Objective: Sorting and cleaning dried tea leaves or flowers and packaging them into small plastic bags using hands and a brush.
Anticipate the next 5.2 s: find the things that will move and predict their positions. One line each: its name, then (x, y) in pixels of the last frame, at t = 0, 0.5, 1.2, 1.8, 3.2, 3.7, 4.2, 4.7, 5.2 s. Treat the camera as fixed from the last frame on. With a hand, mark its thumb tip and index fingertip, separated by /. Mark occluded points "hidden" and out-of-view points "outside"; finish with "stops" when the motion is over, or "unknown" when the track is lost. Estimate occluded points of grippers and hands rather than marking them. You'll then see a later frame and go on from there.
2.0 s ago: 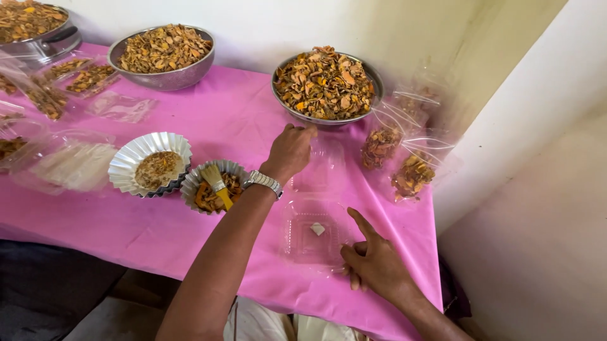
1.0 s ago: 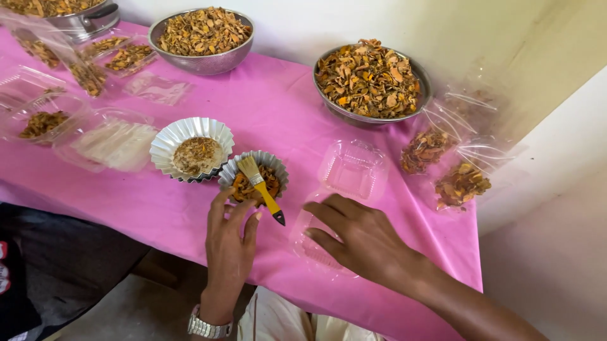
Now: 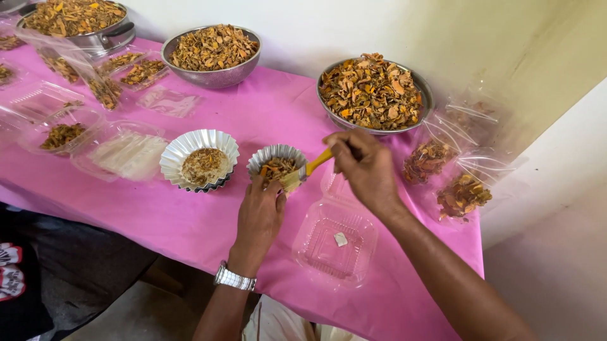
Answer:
yellow-handled brush: (309, 168) (346, 142) (354, 142) (320, 164) (316, 136) (316, 136) (319, 132) stops
small fluted metal tin of dried slices: (277, 168) (306, 175) stops
round orange dried slice: hidden hidden hidden (283, 147) (287, 150) (289, 147) (291, 144) (292, 143) (300, 142)
left hand: (284, 197)/(280, 191) (321, 158)/(326, 150) (266, 177)/(273, 165) (277, 156)/(285, 144) (279, 157)/(279, 152) (284, 146)/(281, 146) (283, 148)/(283, 146) (279, 144)/(281, 146) (289, 149)/(289, 142)
right hand: (335, 147)/(329, 143) (367, 118)/(352, 119) (345, 134)/(341, 138) (320, 160)/(316, 168) (314, 133)/(310, 135) (315, 132)/(310, 134) (315, 130)/(310, 134) (313, 138)/(311, 142) (319, 133)/(315, 134)

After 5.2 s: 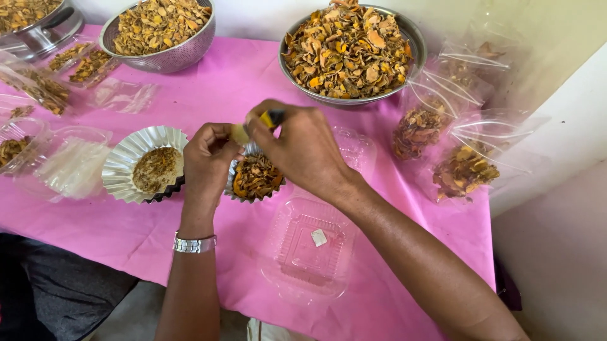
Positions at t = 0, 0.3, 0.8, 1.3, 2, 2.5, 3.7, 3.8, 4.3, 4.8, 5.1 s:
yellow-handled brush: (261, 123) (276, 103) (300, 93) (274, 125) (266, 112) (295, 86) (282, 110) (281, 111) (268, 112) (274, 114) (278, 101)
round orange dried slice: (241, 132) (246, 131) hidden hidden hidden (326, 180) stops
thin dried slice: hidden hidden hidden hidden hidden hidden (260, 148) (257, 154) (253, 143) (248, 130) (261, 134)
left hand: (239, 140)/(237, 131) (238, 137)/(238, 132) (284, 151)/(275, 165) (242, 163)/(251, 168) (239, 138)/(246, 140) (278, 141)/(280, 143) (258, 151)/(265, 146) (255, 150)/(263, 147) (242, 138)/(245, 135) (241, 137)/(241, 133) (254, 142)/(255, 139)
right hand: (256, 120)/(254, 120) (263, 103)/(260, 105) (280, 88)/(278, 100) (270, 126)/(280, 140) (259, 114)/(260, 123) (286, 82)/(284, 103) (274, 112)/(299, 137) (272, 111)/(295, 135) (256, 112)/(259, 123) (257, 118)/(268, 135) (269, 99)/(268, 114)

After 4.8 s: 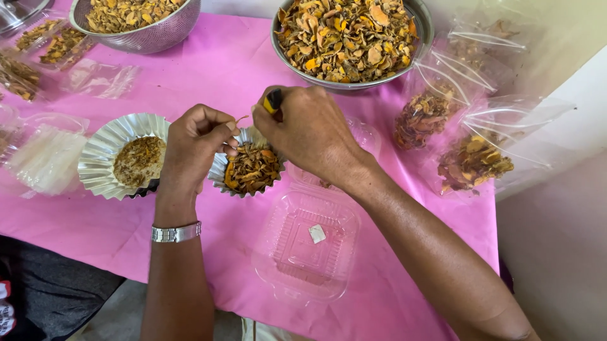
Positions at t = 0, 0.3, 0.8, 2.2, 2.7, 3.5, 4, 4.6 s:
yellow-handled brush: (271, 102) (276, 87) (295, 70) (266, 93) (268, 90) (308, 62) (311, 65) (275, 101)
thin dried slice: (241, 119) (256, 124) (325, 181) hidden hidden hidden hidden hidden
left hand: (233, 127)/(234, 123) (249, 132)/(250, 129) (267, 155)/(274, 154) (229, 114)/(231, 118) (243, 120)/(238, 117) (310, 151)/(316, 142) (263, 150)/(267, 150) (245, 130)/(244, 124)
right hand: (252, 107)/(264, 126) (265, 85)/(265, 102) (291, 70)/(293, 95) (253, 89)/(252, 102) (256, 83)/(253, 94) (298, 58)/(290, 85) (299, 61)/(306, 109) (264, 104)/(281, 128)

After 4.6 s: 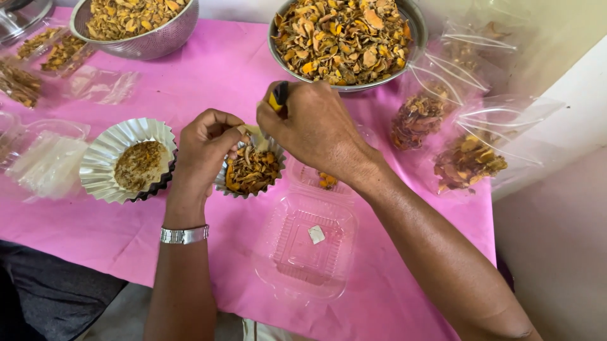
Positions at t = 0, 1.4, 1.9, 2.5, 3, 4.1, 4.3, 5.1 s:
yellow-handled brush: (274, 102) (298, 67) (288, 80) (260, 106) (272, 101) (293, 72) (291, 73) (283, 81)
small brown dried piece: (246, 138) (310, 145) (310, 145) (310, 145) (310, 145) (310, 145) (310, 145) hidden
small orange dried slice: hidden hidden hidden (234, 128) (237, 126) (346, 173) (346, 173) hidden
left hand: (245, 132)/(244, 126) (267, 147)/(271, 149) (260, 147)/(265, 148) (237, 124)/(237, 130) (233, 121)/(236, 122) (257, 148)/(259, 150) (263, 175)/(263, 162) (255, 165)/(257, 170)
right hand: (263, 105)/(281, 129) (294, 60)/(287, 84) (283, 79)/(281, 105) (251, 102)/(255, 118) (263, 100)/(272, 124) (288, 62)/(280, 84) (286, 66)/(276, 84) (278, 77)/(275, 100)

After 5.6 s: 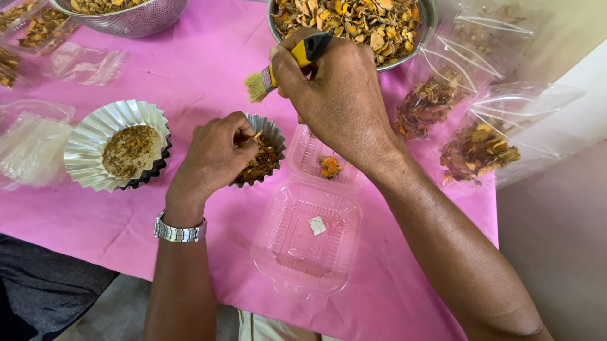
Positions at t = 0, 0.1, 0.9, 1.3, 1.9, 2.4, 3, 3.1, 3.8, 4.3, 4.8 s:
yellow-handled brush: (289, 63) (289, 63) (285, 70) (283, 71) (276, 65) (267, 90) (272, 89) (270, 81) (304, 48) (300, 49) (287, 55)
long dried slice: (257, 135) (258, 134) (246, 131) (242, 117) (238, 111) (223, 103) (223, 101) (223, 104) hidden hidden hidden
left hand: (248, 144)/(245, 147) (247, 144)/(249, 143) (237, 127)/(244, 127) (239, 118)/(241, 121) (239, 110)/(239, 112) (222, 101)/(223, 101) (222, 95)/(221, 97) (223, 97)/(222, 98) (310, 143)/(313, 139) (252, 154)/(245, 159) (237, 145)/(242, 152)
right hand: (285, 59)/(281, 86) (285, 60)/(281, 87) (280, 67)/(285, 95) (278, 68)/(282, 95) (264, 56)/(259, 69) (260, 84)/(271, 110) (259, 85)/(265, 114) (259, 78)/(256, 99) (296, 26)/(284, 49) (292, 27)/(280, 54) (278, 37)/(273, 62)

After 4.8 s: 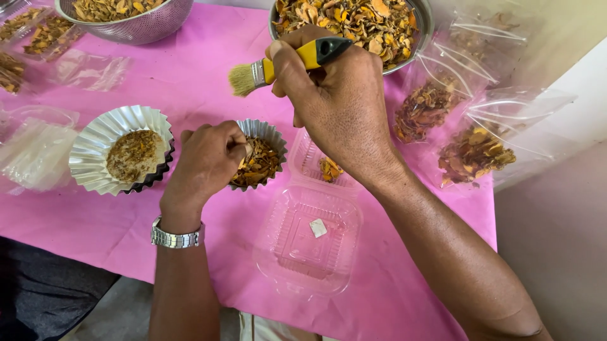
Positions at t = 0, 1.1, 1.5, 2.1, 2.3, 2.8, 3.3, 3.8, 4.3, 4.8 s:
yellow-handled brush: (288, 63) (272, 83) (271, 87) (268, 93) (270, 93) (302, 60) (300, 61) (298, 63) (293, 66) (280, 85)
tan-orange dried slice: hidden (239, 135) (233, 128) (229, 123) (232, 128) (307, 159) (312, 167) stops
left hand: (238, 149)/(243, 156) (235, 122)/(236, 123) (230, 113)/(229, 111) (229, 112)/(227, 110) (232, 111)/(228, 110) (306, 144)/(303, 147) (301, 143)/(305, 148) (252, 157)/(255, 155) (249, 171)/(251, 175) (240, 129)/(242, 133)
right hand: (279, 46)/(274, 70) (260, 80)/(264, 99) (260, 82)/(259, 106) (256, 90)/(262, 119) (259, 92)/(263, 115) (295, 46)/(286, 69) (295, 53)/(284, 76) (292, 56)/(287, 89) (286, 56)/(280, 83) (271, 78)/(274, 116)

